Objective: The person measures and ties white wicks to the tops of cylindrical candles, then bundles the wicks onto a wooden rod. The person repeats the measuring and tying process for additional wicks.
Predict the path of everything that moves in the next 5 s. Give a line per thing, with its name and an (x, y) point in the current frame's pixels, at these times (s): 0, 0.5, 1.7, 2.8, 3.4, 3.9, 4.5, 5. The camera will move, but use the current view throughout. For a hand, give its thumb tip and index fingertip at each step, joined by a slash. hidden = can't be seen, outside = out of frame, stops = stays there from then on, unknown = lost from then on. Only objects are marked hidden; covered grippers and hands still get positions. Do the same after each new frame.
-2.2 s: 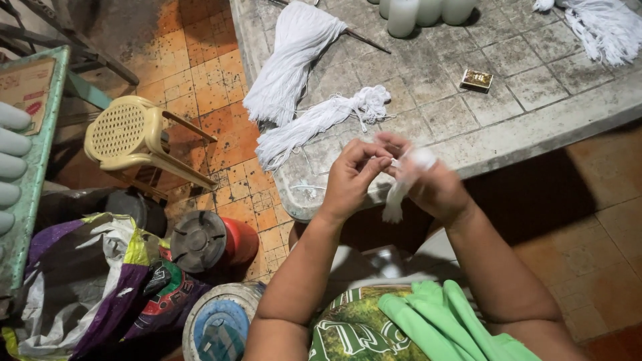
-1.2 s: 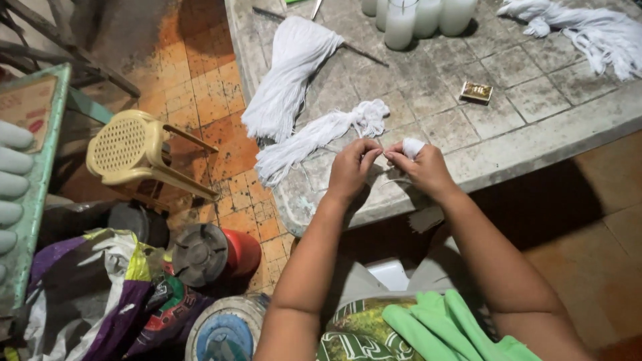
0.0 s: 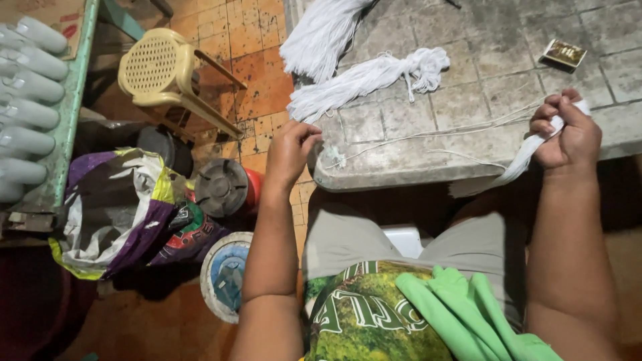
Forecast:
small bunch of looped white wicks: (530, 148) (476, 136) (528, 138) (526, 142) (573, 140) (455, 153) (444, 192) (471, 178)
single white wick strand: (431, 133) (431, 160) (424, 127) (411, 128) (425, 135) (428, 152) (449, 189) (442, 162)
left hand: (320, 138)/(322, 137) (432, 124)/(437, 87) (332, 129)/(329, 127) (315, 142)/(308, 148) (316, 138)/(310, 130) (437, 153)/(444, 127) (450, 183)/(456, 172) (437, 159)/(439, 156)
right hand: (559, 100)/(571, 95) (445, 121)/(438, 115) (511, 82)/(504, 96) (502, 88)/(512, 104) (565, 107)/(567, 106) (428, 150)/(436, 144) (428, 160)/(424, 164) (446, 158)/(446, 158)

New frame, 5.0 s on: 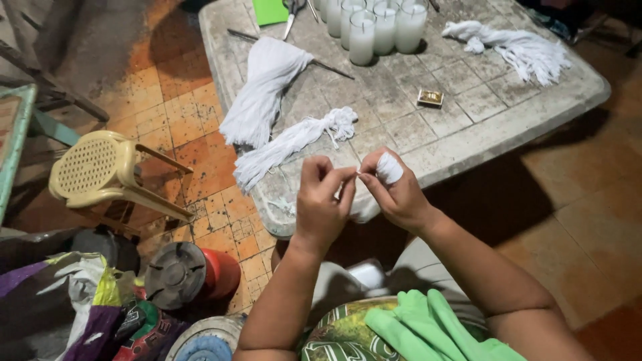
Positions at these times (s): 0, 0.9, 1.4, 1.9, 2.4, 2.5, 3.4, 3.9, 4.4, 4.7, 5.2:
wooden rod with white wicks: (283, 53) (283, 53) (283, 53) (283, 53) (283, 53) (283, 53) (282, 35) (274, 31) (259, 53) (284, 114) (302, 135)
small bunch of looped white wicks: (381, 180) (374, 180) (362, 204) (369, 200) (369, 185) (368, 175) (350, 136) (350, 118) (338, 109) (379, 100) (409, 130)
single white wick strand: (358, 173) (358, 167) (344, 192) (338, 230) hidden hidden hidden hidden hidden hidden hidden
left hand: (354, 172)/(354, 169) (354, 171)/(350, 164) (354, 188)/(353, 184) (365, 193)/(361, 186) (361, 180)/(362, 166) (368, 179)/(374, 146) (269, 88)/(261, 76) (266, 94)/(256, 82) (210, 53)/(219, 23) (252, 138)/(248, 119) (271, 152)/(268, 143)
right hand: (360, 170)/(360, 171) (375, 154)/(373, 162) (359, 220)/(346, 156) (364, 221)/(354, 213) (366, 190)/(365, 182) (364, 167)/(362, 155) (329, 67)/(338, 68) (318, 56)/(317, 53) (333, 77)/(330, 68) (395, 82)/(394, 76) (420, 88)/(420, 88)

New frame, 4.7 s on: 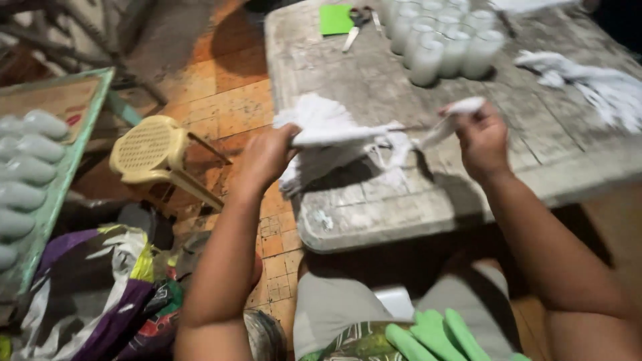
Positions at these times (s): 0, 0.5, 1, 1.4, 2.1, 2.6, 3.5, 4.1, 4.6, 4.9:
wooden rod with white wicks: (336, 135) (353, 162) (358, 162) (362, 159) (356, 165) (343, 137) (430, 142) (435, 181) (453, 222) (478, 171)
small bunch of looped white wicks: (436, 132) (463, 166) (460, 168) (461, 168) (454, 169) (381, 146) hidden hidden hidden hidden
left hand: (301, 154)/(300, 135) (319, 173)/(316, 163) (322, 173)/(319, 163) (325, 172)/(320, 161) (324, 172)/(320, 166) (313, 156)/(309, 153) (378, 136)/(368, 99) (346, 211)/(365, 138) (464, 251)/(469, 169) (443, 243)/(397, 153)
right hand: (457, 117)/(457, 110) (483, 124)/(482, 125) (476, 134)/(474, 122) (474, 138)/(472, 121) (479, 118)/(452, 127) (387, 142)/(388, 132) (402, 178)/(404, 125) (426, 203)/(428, 174) (419, 252)/(421, 192) (456, 196)/(457, 164)

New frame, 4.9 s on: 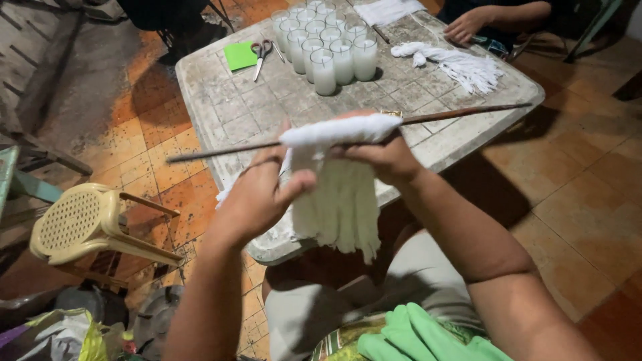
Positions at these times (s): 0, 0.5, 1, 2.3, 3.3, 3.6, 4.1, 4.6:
wooden rod with white wicks: (341, 129) (326, 142) (131, 51) (275, 83) (310, 83) stops
left hand: (321, 183)/(286, 135) (256, 195)/(263, 193) (77, 42)/(88, 43) (296, 103)/(286, 98) (286, 187)/(285, 179) (281, 194)/(279, 190) (281, 200)/(280, 193) (286, 197)/(283, 190)
right hand: (335, 154)/(329, 130) (347, 155)/(342, 117) (363, 152)/(375, 120) (359, 145)/(370, 124) (363, 153)/(372, 131) (362, 163)/(373, 138) (339, 196)/(351, 165) (347, 197)/(355, 165)

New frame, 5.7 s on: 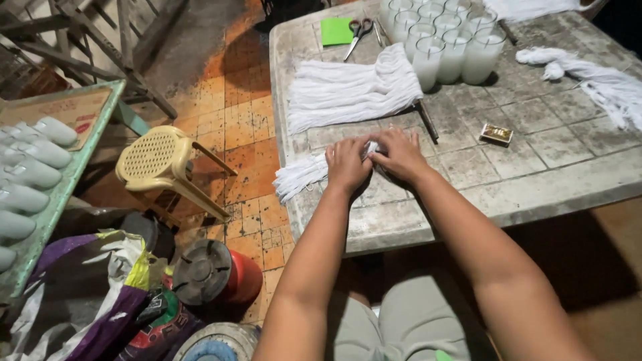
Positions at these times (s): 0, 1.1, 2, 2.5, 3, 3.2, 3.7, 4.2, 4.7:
knotted bundle of white wicks: (326, 166) (341, 160) (345, 159) (336, 164) (333, 145) (318, 168) (341, 164) (334, 165) (328, 165)
left hand: (371, 158)/(369, 139) (363, 133)/(363, 138) (382, 164)/(377, 139) (378, 161)/(381, 147) (292, 143)/(304, 138) (264, 173)/(268, 158) (387, 173)/(381, 145) (364, 164)/(367, 152) (362, 161)/(365, 152)
right hand: (371, 155)/(370, 136) (389, 140)/(381, 130) (377, 153)/(376, 141) (373, 161)/(380, 127) (380, 143)/(372, 141) (377, 161)/(373, 152) (404, 130)/(401, 122) (380, 161)/(378, 154) (375, 153)/(376, 150)

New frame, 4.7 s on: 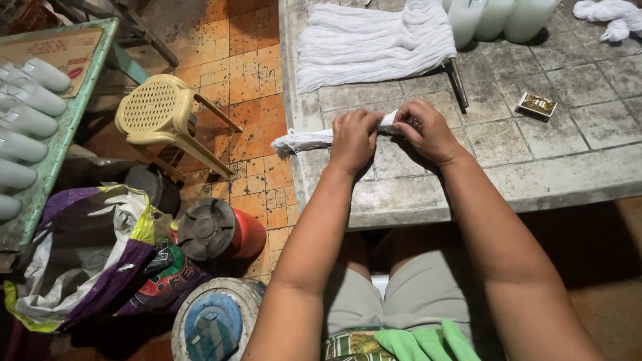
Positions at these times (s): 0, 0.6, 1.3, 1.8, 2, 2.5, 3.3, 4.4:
single white wick strand: hidden (457, 155) (445, 169) (408, 173) (398, 176) (417, 173) (399, 184) (394, 184)
left hand: (377, 132)/(382, 122) (379, 127)/(380, 122) (467, 178)/(471, 144) (341, 168)/(336, 174) (310, 169)/(307, 175) (334, 168)/(330, 169) (302, 201)/(295, 205) (347, 185)/(344, 162)
right hand: (394, 124)/(396, 120) (507, 165)/(506, 164) (458, 167)/(451, 163) (480, 165)/(481, 163) (484, 160)/(484, 163) (497, 155)/(498, 147) (494, 153)/(494, 148) (451, 176)/(457, 168)

